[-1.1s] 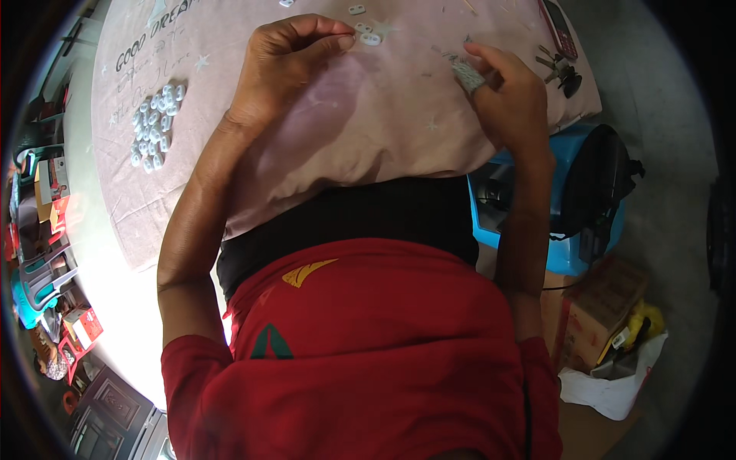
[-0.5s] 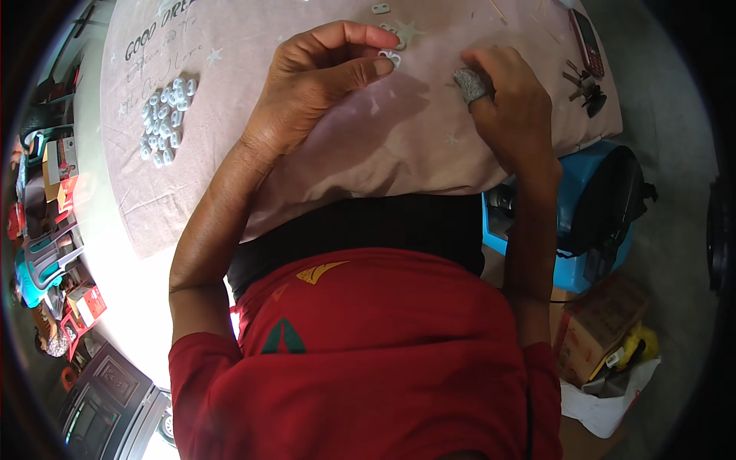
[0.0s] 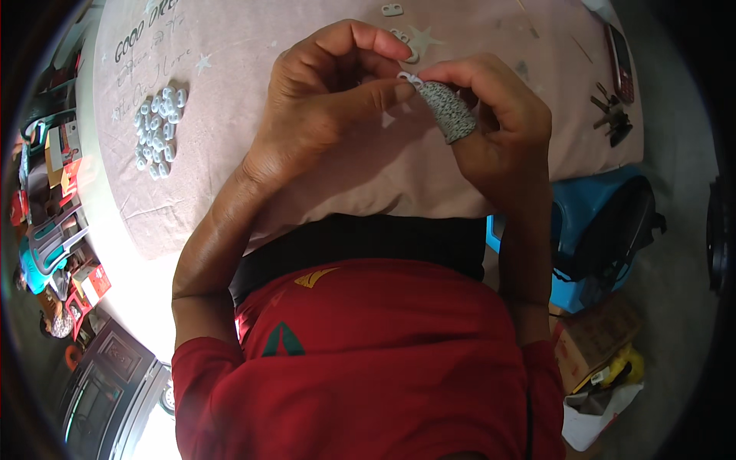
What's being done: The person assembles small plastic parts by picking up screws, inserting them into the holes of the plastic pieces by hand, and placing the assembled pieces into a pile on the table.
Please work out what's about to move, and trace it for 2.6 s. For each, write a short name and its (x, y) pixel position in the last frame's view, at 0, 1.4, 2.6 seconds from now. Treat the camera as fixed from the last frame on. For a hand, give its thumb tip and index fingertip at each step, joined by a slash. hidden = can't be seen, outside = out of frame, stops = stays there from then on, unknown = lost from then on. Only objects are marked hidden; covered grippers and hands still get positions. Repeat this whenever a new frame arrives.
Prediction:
small white plastic piece: (409, 79) (382, 148) (396, 197)
left hand: (404, 89)/(407, 56) (377, 161)/(392, 134) (377, 219)/(403, 192)
right hand: (447, 96)/(435, 74) (482, 121)/(475, 102) (426, 218)/(423, 202)

